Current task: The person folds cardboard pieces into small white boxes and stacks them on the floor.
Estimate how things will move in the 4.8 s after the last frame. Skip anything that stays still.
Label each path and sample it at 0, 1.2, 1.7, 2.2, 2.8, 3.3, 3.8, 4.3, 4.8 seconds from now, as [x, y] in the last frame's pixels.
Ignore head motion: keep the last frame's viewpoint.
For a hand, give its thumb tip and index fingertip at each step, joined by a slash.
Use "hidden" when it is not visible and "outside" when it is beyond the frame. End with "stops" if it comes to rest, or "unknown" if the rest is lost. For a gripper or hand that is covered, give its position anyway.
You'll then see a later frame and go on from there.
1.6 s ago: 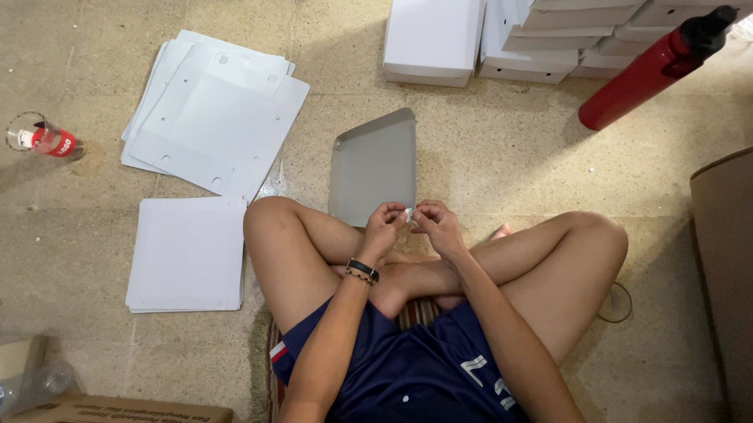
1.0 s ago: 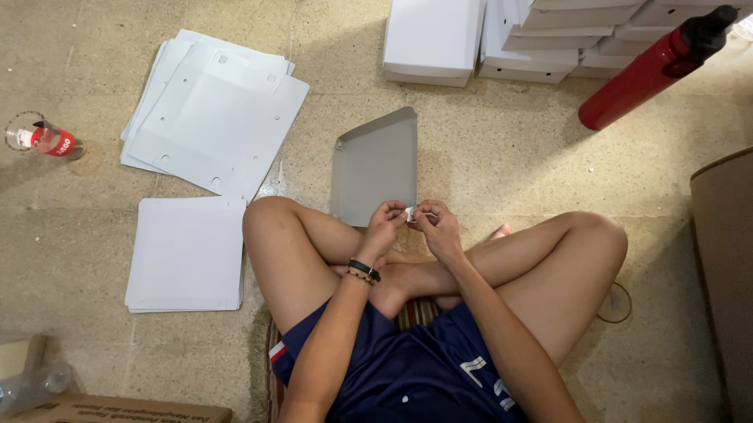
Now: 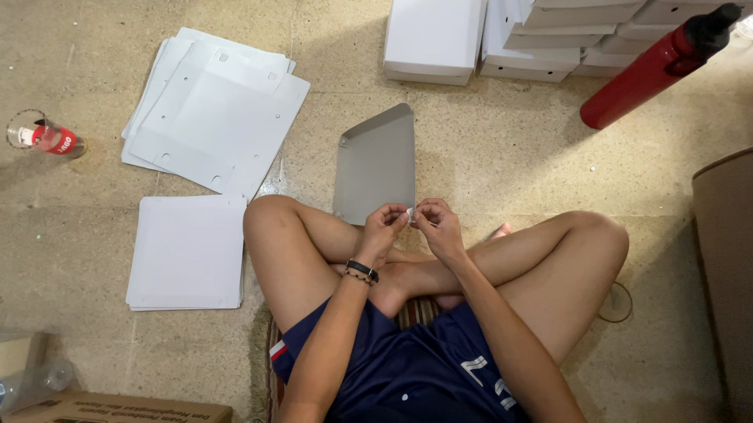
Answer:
white cardboard box lid with grey inside: [375, 167] [373, 162] [377, 165] [406, 181] [409, 172] [390, 169] [381, 173] stops
left hand: [410, 214]/[408, 209] [415, 210]/[413, 203] [413, 209]/[408, 201] [414, 232]/[414, 229] [422, 224]/[412, 222] [448, 185]/[448, 182] [434, 190]/[435, 190] stops
right hand: [413, 212]/[413, 214] [418, 212]/[418, 211] [416, 223]/[411, 212] [446, 193]/[457, 188] [463, 200]/[473, 193] [448, 198]/[463, 189] [445, 198]/[462, 188] [438, 198]/[455, 190] [441, 198]/[457, 194]

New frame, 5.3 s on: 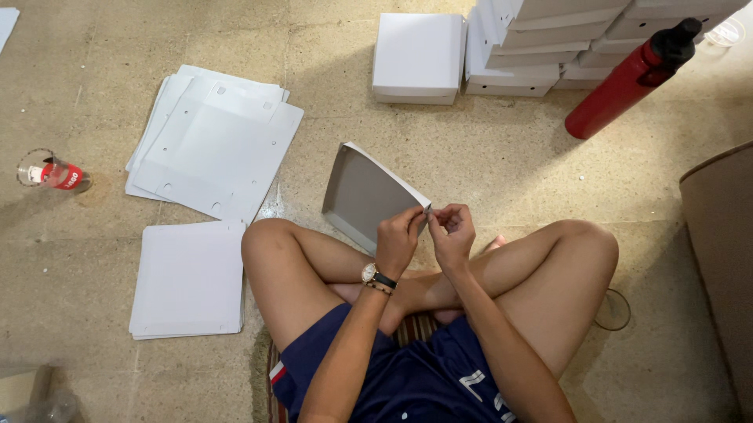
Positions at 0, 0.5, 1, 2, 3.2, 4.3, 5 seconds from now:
white cardboard box lid with grey inside: [369, 196] [369, 196] [369, 198] [372, 203] [377, 197] [457, 184] [511, 167]
left hand: [422, 214]/[426, 211] [423, 215]/[424, 210] [419, 214]/[422, 212] [431, 216]/[431, 202] [414, 235]/[415, 240] [380, 219]/[368, 209] [372, 215]/[361, 208]
right hand: [428, 215]/[442, 212] [427, 216]/[441, 215] [429, 215]/[444, 218] [433, 222]/[445, 205] [422, 221]/[434, 219] [452, 228]/[456, 196] [507, 226]/[523, 176]

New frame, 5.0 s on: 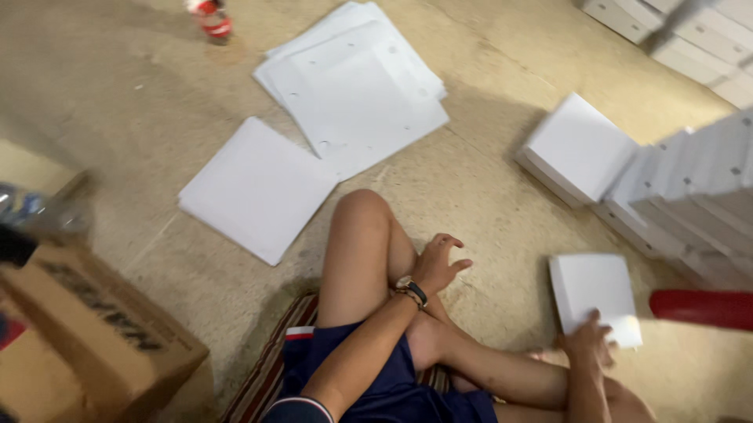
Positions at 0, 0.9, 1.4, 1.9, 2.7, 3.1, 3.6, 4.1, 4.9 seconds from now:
white cardboard box lid with grey inside: [594, 300] [598, 315] stops
cardboard box base sheet with punched holes: [359, 96] [359, 96] [359, 96] [359, 94] [378, 53] [424, 15] outside outside [500, 279]
left hand: [473, 262]/[463, 247] [361, 135]/[321, 129] [356, 144]/[301, 124] [340, 137]/[308, 139] [363, 49]/[357, 37] [430, 0]/outside outside outside [439, 257]/[446, 257]

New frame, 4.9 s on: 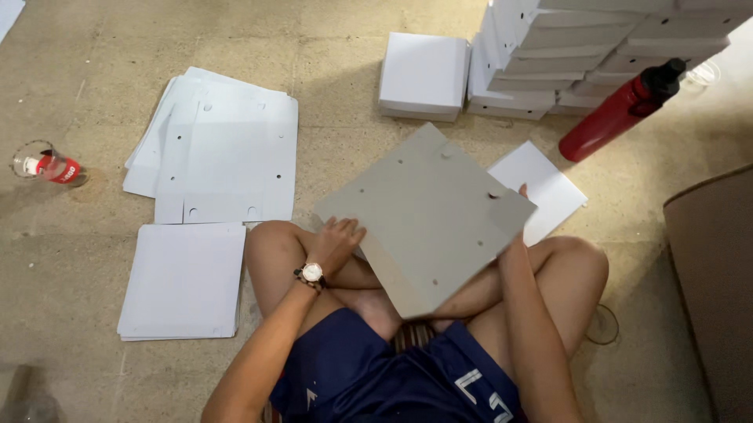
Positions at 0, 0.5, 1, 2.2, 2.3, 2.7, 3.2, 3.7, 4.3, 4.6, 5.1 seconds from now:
cardboard box base sheet with punched holes: [426, 217] [397, 200] [395, 203] [392, 190] [391, 190] [386, 190] [389, 190] [385, 184] [389, 187] [397, 191] [405, 155]
left hand: [355, 235]/[361, 231] [358, 245]/[361, 242] [403, 274]/[412, 258] [398, 243]/[388, 243] [394, 238]/[383, 244] [396, 245]/[386, 254] [387, 257]/[393, 257] [378, 238]/[389, 235] [408, 246]/[396, 216] [413, 221]/[414, 218] [407, 195]/[405, 200]
right hand: [522, 195]/[491, 189] [451, 223]/[468, 204] [450, 232]/[467, 206] [452, 219]/[474, 199] [449, 215]/[471, 201] [421, 228]/[454, 207] [440, 227]/[463, 215] [428, 215]/[452, 211] [423, 229]/[433, 229] [431, 224]/[444, 208] [438, 225]/[445, 210]

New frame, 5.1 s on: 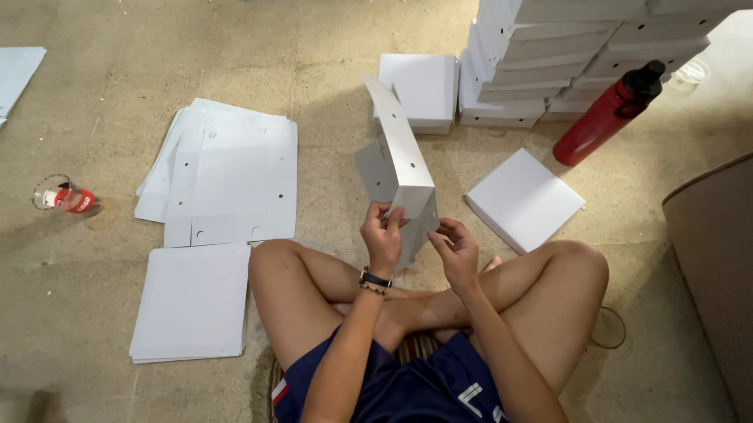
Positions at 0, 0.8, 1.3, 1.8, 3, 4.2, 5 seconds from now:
cardboard box base sheet with punched holes: [394, 170] [374, 204] [379, 204] [370, 214] [369, 197] [370, 178] [383, 213]
left hand: [398, 208]/[395, 213] [417, 240]/[411, 245] [417, 243]/[416, 247] [421, 249]/[423, 236] [397, 220]/[374, 205] [406, 222]/[393, 207] [421, 246]/[420, 227]
right hand: [430, 235]/[436, 221] [423, 240]/[424, 238] [426, 240]/[429, 237] [428, 244]/[432, 234] [446, 239]/[449, 230] [439, 251]/[436, 233] [431, 249]/[432, 240]

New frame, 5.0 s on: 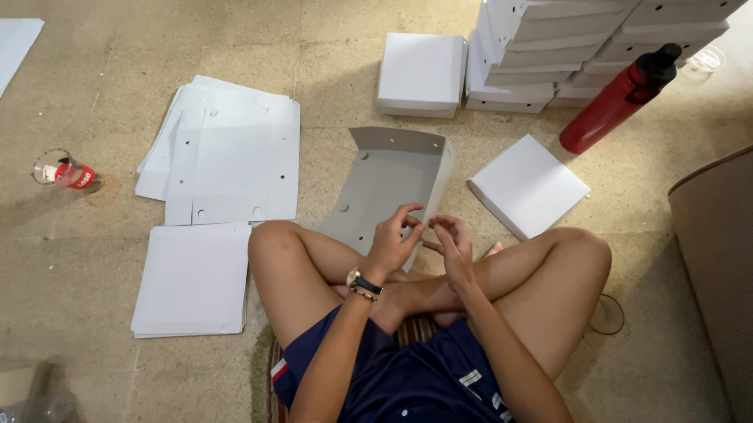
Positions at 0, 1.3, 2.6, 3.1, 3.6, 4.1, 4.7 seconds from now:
cardboard box base sheet with punched holes: [386, 192] [399, 179] [392, 181] [383, 187] [383, 183] [370, 186] [401, 192]
left hand: [424, 225]/[423, 206] [417, 229]/[415, 228] [417, 229]/[417, 226] [416, 225]/[416, 224] [411, 218]/[423, 209] [356, 237]/[360, 222] [382, 228]/[374, 202]
right hand: [434, 228]/[435, 220] [427, 229]/[430, 230] [428, 229]/[429, 229] [423, 229]/[426, 225] [417, 231]/[431, 215] [422, 231]/[421, 216] [432, 217]/[442, 224]

